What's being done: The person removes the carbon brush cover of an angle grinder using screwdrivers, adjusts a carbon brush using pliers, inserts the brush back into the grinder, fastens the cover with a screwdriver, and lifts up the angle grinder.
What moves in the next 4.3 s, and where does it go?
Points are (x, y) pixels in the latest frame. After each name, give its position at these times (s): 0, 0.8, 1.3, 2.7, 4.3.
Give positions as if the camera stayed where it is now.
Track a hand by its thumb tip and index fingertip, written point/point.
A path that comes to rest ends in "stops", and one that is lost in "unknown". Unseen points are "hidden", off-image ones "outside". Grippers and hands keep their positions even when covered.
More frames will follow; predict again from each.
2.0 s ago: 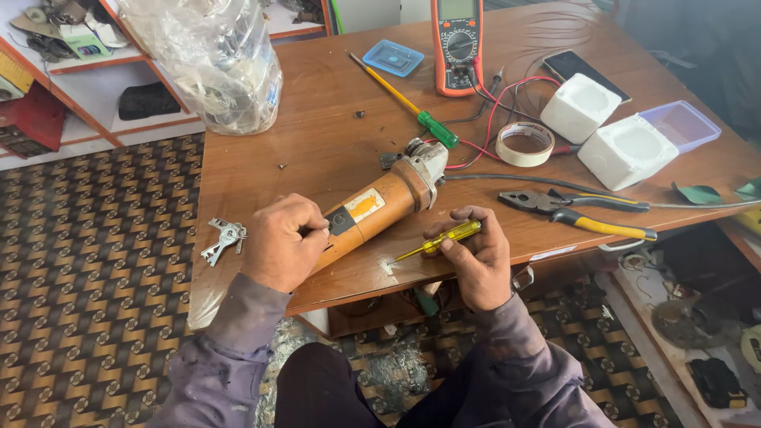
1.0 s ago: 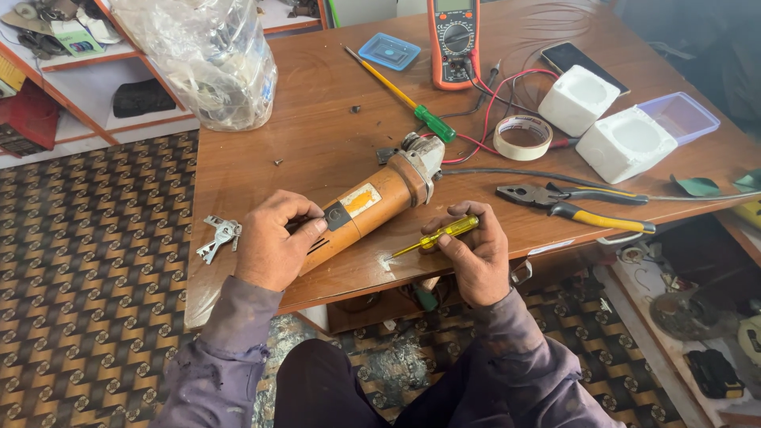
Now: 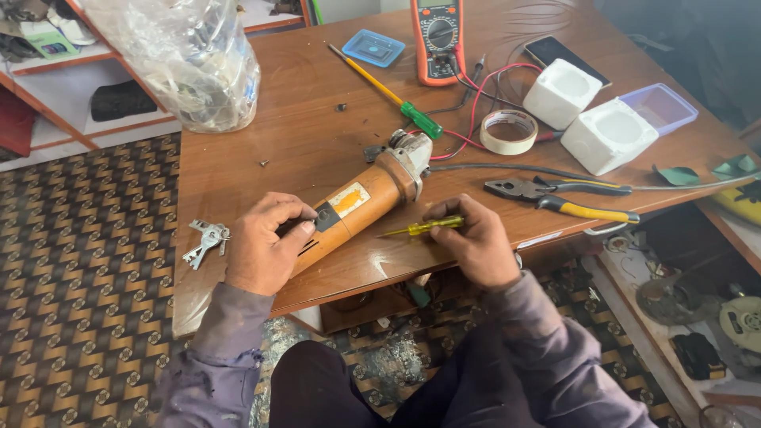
small yellow tester screwdriver: (421, 228) (427, 211) stops
long screwdriver with green handle and yellow shaft: (390, 95) (390, 95) (387, 94) (446, 29) hidden
left hand: (310, 226)/(312, 214) (309, 226)/(306, 220) (323, 227)/(307, 223) (312, 216)/(314, 207) (276, 326)/(300, 315)
right hand: (436, 230)/(435, 215) (443, 148)/(445, 137) (420, 130)/(430, 111) (561, 125)/(568, 103) unknown

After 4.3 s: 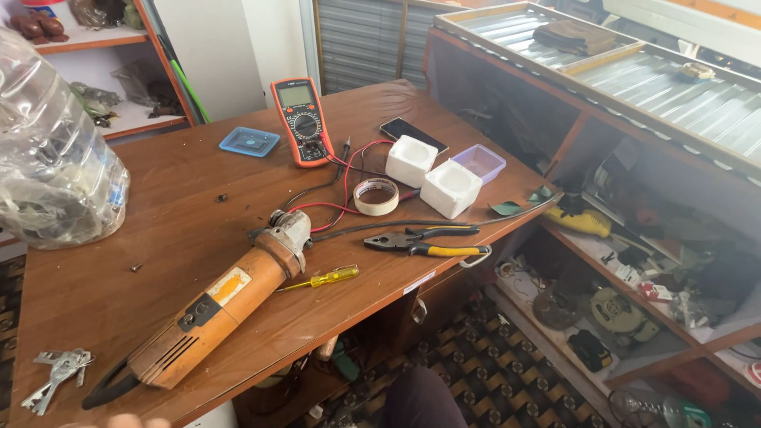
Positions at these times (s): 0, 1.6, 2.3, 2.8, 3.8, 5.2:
long screwdriver with green handle and yellow shaft: hidden outside outside (343, 333) (181, 195) (128, 200)
left hand: outside/(207, 413) outside outside (303, 393)/(300, 372) (200, 314)/(200, 300) (202, 316)/(198, 299)

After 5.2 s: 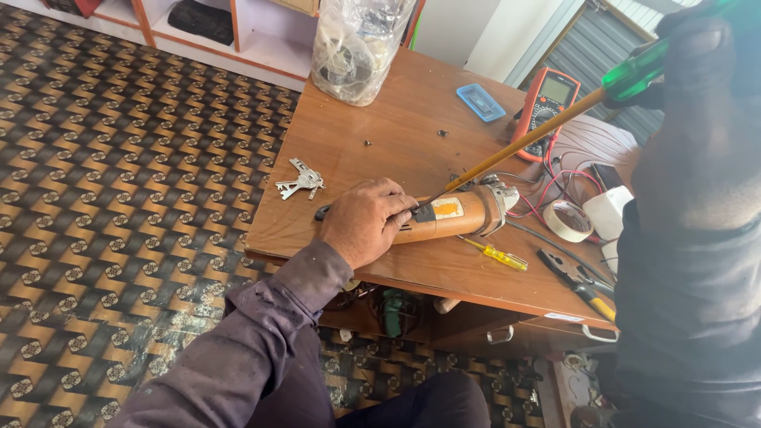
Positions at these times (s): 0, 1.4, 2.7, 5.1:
long screwdriver with green handle and yellow shaft: (559, 120) (553, 115) (521, 98) (523, 86)
right hand: (703, 82)/(665, 59) (689, 57)/(648, 53) (636, 31)/(611, 5) outside

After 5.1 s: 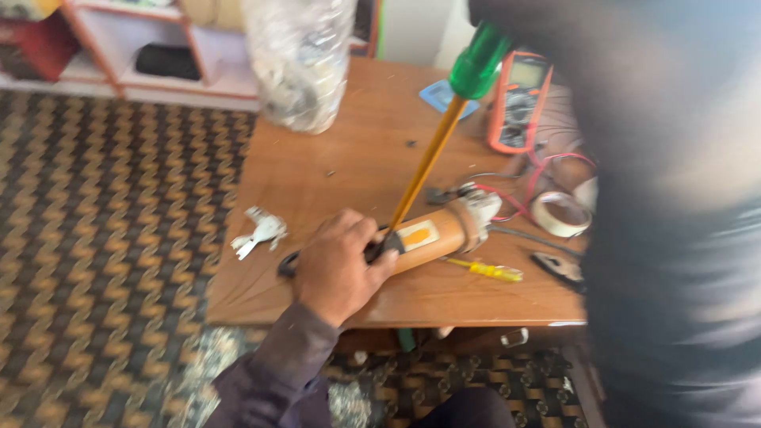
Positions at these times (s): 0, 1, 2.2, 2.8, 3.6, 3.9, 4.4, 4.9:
orange angle grinder: (416, 240) (416, 240) (416, 240) (416, 240) (416, 240) (416, 240) (430, 255) (402, 225)
long screwdriver with green handle and yellow shaft: (442, 133) (475, 186) (452, 142) (452, 142) (494, 166) (477, 231) (624, 404) outside
left hand: (393, 253)/(373, 243) (400, 264)/(383, 249) (405, 271)/(382, 247) (406, 268)/(385, 244) (423, 275)/(400, 232) (421, 277)/(398, 236) (419, 283)/(398, 234) (401, 246)/(378, 212)
right hand: (449, 14)/outside (446, 96)/outside (498, 23)/(485, 10) (509, 44)/(485, 61) outside outside (700, 116)/(678, 112) outside

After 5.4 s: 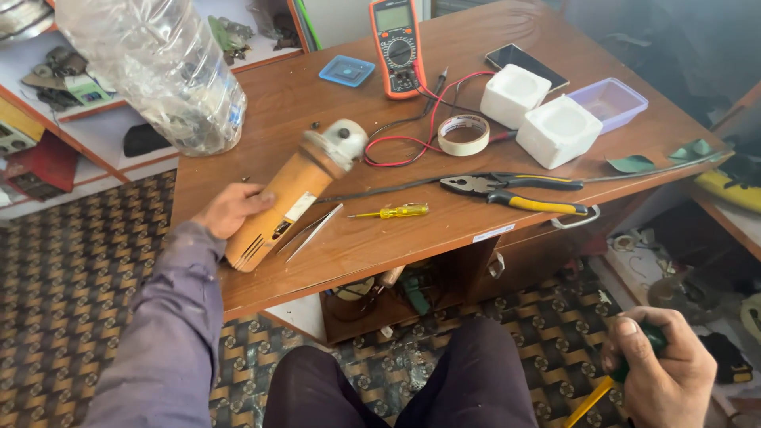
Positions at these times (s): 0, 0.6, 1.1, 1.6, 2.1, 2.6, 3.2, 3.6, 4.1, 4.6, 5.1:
orange angle grinder: (291, 194) (273, 185) (256, 174) (251, 176) (253, 195) stops
long screwdriver with green handle and yellow shaft: (589, 402) (582, 390) (578, 378) (561, 366) (431, 341) (415, 307) (378, 181) (378, 196) stops
black carbon brush cover: hidden hidden hidden hidden (240, 180) hidden hidden hidden hidden (258, 245) (264, 250)
metal tweezers: (313, 231) (313, 231) (313, 231) (313, 231) (313, 231) (313, 231) (313, 231) (295, 298) hidden hidden hidden
left hand: (268, 195)/(278, 203) (253, 185)/(273, 199) (239, 161)/(259, 192) (268, 210)/(233, 200) (240, 178)/(239, 170) (220, 160)/(221, 157) (294, 263)/(292, 251) (275, 244)/(275, 240) (271, 237)/(273, 235) (272, 235)/(272, 233) (279, 238)/(280, 238)
right hand: (623, 321)/(618, 325) (596, 315)/(593, 318) (584, 317)/(581, 318) (557, 313)/(556, 314) (413, 342)/(410, 317) (330, 369)/(316, 353) (379, 259)/(369, 246) (331, 300)/(307, 275) (346, 353)/(353, 335) (326, 302)/(331, 297) (311, 312)/(313, 305)

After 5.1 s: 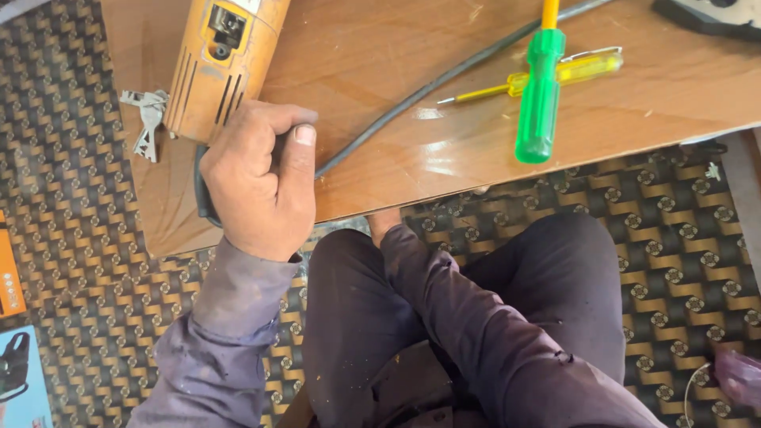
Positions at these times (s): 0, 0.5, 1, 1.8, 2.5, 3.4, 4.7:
black carbon brush cover: (278, 150) (277, 144) (281, 147) (293, 141) (286, 133) (287, 186) hidden
left hand: (304, 124)/(305, 124) (303, 117)/(305, 115) (306, 117)/(308, 118) (319, 112)/(320, 111) (313, 105)/(312, 98) (312, 171)/(299, 160) (291, 214)/(269, 190)
right hand: (358, 187)/(359, 178) (355, 191)/(358, 169) (365, 200)/(365, 183) (347, 200)/(347, 182) (351, 209)/(350, 192) (407, 283)/(399, 263) (411, 25)/outside

